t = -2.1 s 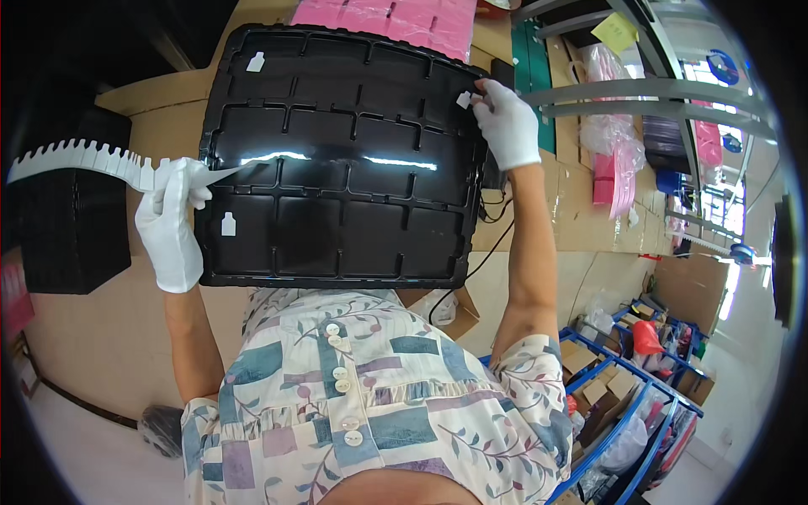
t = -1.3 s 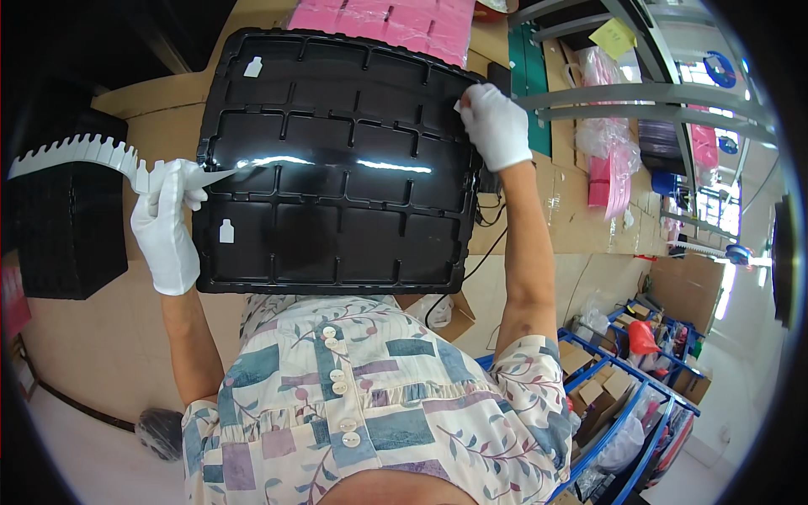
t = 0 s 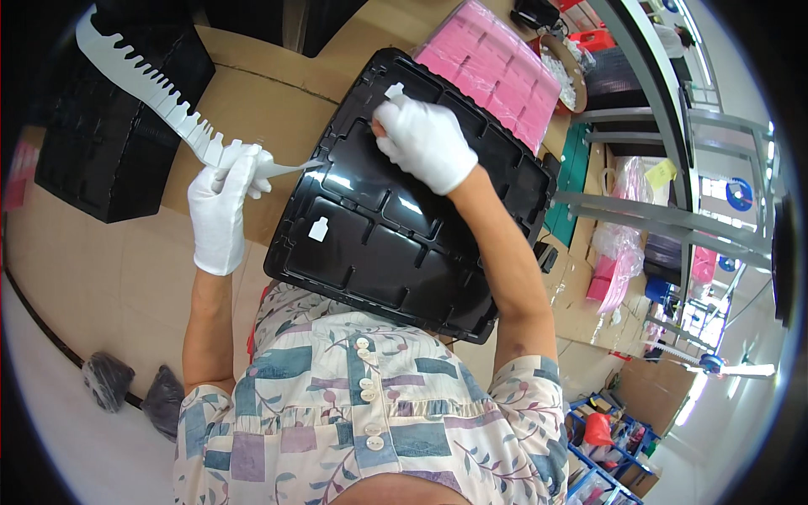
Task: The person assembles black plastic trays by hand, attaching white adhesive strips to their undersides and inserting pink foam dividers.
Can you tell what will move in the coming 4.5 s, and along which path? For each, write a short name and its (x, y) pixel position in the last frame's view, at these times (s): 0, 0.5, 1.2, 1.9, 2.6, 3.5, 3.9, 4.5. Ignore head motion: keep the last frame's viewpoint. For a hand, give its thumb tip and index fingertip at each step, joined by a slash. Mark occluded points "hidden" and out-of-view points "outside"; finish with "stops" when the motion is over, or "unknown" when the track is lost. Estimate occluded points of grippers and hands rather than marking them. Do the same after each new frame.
long strip of white adhesive tabs: (170, 106) (171, 106) (147, 123) (149, 119) (168, 163) outside stops
small white adhesive tab: (395, 91) hidden hidden (419, 92) hidden (488, 233) (481, 230) (443, 292)
small white adhesive tab: (318, 230) (318, 230) (318, 230) (318, 230) (325, 229) (328, 245) (363, 258) (420, 278)
left hand: (250, 156)/(263, 149) (248, 156)/(263, 148) (238, 151)/(256, 150) (237, 151)/(255, 149) (251, 157)/(266, 153) (246, 194)/(239, 175) (343, 259)/(349, 239) (426, 278)/(424, 272)
right hand: (381, 132)/(389, 129) (394, 105)/(400, 104) (400, 111)/(404, 110) (435, 86)/(433, 90) (343, 220)/(346, 211) (498, 233)/(495, 211) (498, 228)/(498, 225) (442, 281)/(450, 279)

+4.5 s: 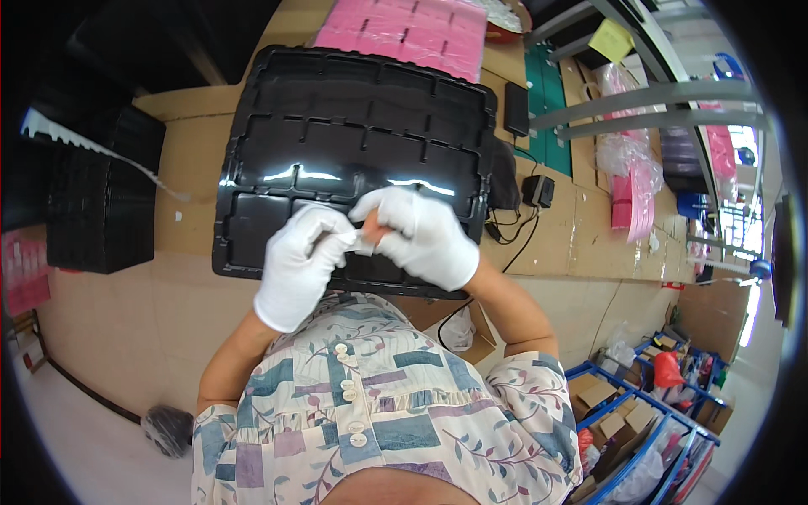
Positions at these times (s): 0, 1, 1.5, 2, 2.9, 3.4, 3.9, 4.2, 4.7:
pink slotted foam divider sheet: (404, 32) (404, 32) (404, 32) (404, 32) (406, 25) (394, 24) (398, 24) (382, 47) (372, 103)
left hand: (347, 236)/(344, 231) (495, 333)/(497, 323) (330, 207)/(342, 191) (276, 72)/(291, 66) (355, 8)/(360, 5) (342, 2)/(346, 3) (330, 14)/(336, 11) (294, 62)/(303, 58) (261, 139)/(277, 127)
right hand: (373, 236)/(377, 230) (474, 321)/(479, 328) (580, 270)/(582, 273) (413, 71)/(411, 60) (432, 14)/(429, 19) (448, 52)/(449, 38) (467, 48)/(468, 45) (467, 104)/(467, 100) (462, 175)/(460, 164)

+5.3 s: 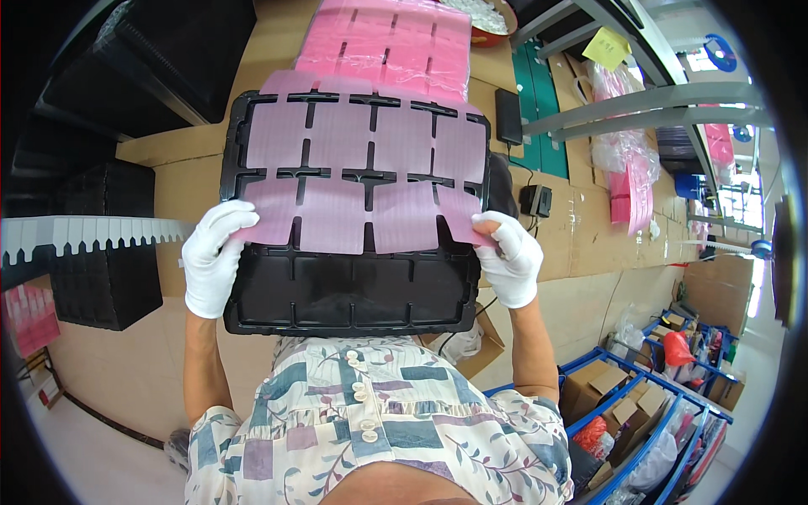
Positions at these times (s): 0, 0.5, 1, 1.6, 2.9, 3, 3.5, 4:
pink slotted foam divider sheet: (366, 164) (359, 180) (358, 202) (352, 215) stops
left hand: (238, 238)/(250, 220) (237, 273)/(250, 257) (235, 302)/(249, 285) (238, 311)/(252, 296) (302, 324)/(287, 279) (305, 328)/(285, 278) (341, 339)/(329, 285) (301, 169)/(274, 118)
right hand: (478, 242)/(479, 226) (463, 279)/(457, 266) (456, 297)/(453, 291) (454, 306)/(449, 300) (421, 342)/(435, 296) (421, 341)/(434, 293) (437, 339)/(443, 290) (440, 180)/(454, 145)

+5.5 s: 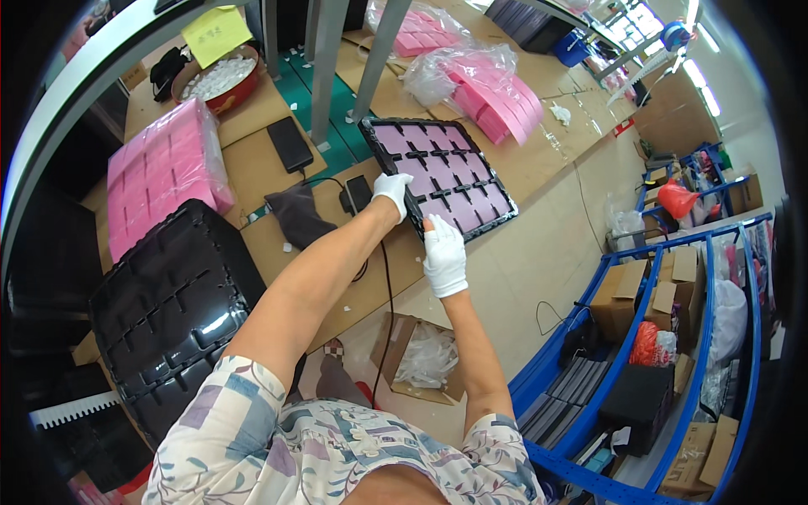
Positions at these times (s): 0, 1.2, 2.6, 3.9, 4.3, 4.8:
long strip of white adhesive tabs: (78, 409) (75, 351) (115, 439) (120, 428) (121, 433) (95, 403)
black plastic tray: (442, 177) (415, 173) stops
pink slotted foam divider sheet: (443, 175) (411, 174) stops
small white adhesive tab: hidden hidden (116, 394) (104, 317) stops
small white adhesive tab: hidden hidden hidden hidden (114, 358) (164, 266)
left hand: (408, 173)/(400, 172) (108, 395)/(106, 383) (102, 387)/(103, 382) (109, 375)/(112, 373) (105, 364)/(110, 361) (118, 359)/(126, 365)
right hand: (427, 240)/(426, 216) (116, 375)/(114, 370) (127, 399)/(126, 389) (114, 300)/(117, 291) (117, 360)/(118, 353) (162, 264)/(159, 261)

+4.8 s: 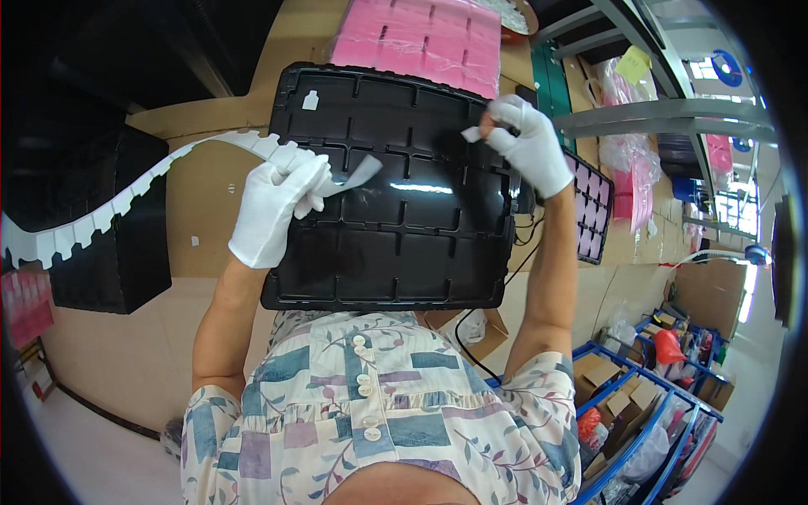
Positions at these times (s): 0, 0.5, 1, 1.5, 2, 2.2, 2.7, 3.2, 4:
long strip of white adhesive tabs: (141, 184) (159, 160) (167, 155) (210, 87) (233, 106) (247, 131) (172, 135) (97, 231) (223, 159)
small white adhesive tab: (471, 134) (495, 138) stops
small white adhesive tab: hidden hidden (385, 162) (500, 256) (479, 267) stops
small white adhesive tab: hidden hidden hidden hidden hidden (419, 208) (365, 242) (298, 262) (305, 267)
left hand: (319, 162)/(321, 175) (339, 166)/(339, 169) (378, 157)/(381, 160) (343, 144)/(357, 166) (386, 184)/(384, 184) (416, 207)/(415, 213) (272, 171)/(284, 174) (132, 238)/(137, 222) (247, 206)/(256, 197)
right hand: (482, 135)/(482, 130) (505, 134)/(505, 132) (395, 172)/(397, 161) (509, 254)/(514, 244) (489, 241)/(498, 231) (438, 229)/(442, 200) (376, 242)/(383, 236) (306, 246)/(308, 244) (318, 263)/(325, 257)

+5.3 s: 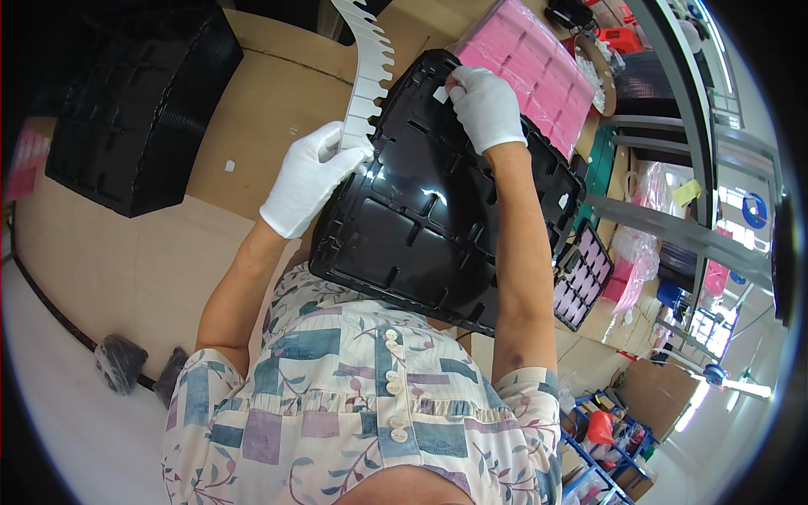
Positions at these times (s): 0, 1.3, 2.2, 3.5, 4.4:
long strip of white adhesive tabs: (372, 57) (373, 55) (390, 46) (493, 124) (494, 138)
left hand: (363, 151)/(371, 145) (362, 147)/(372, 140) (384, 204)/(395, 188) (467, 250)/(476, 237) (472, 259)/(479, 243)
right hand: (455, 86)/(457, 84) (460, 102)/(463, 97) (569, 196)/(569, 187) (522, 293)/(512, 292) (508, 316)/(514, 317)

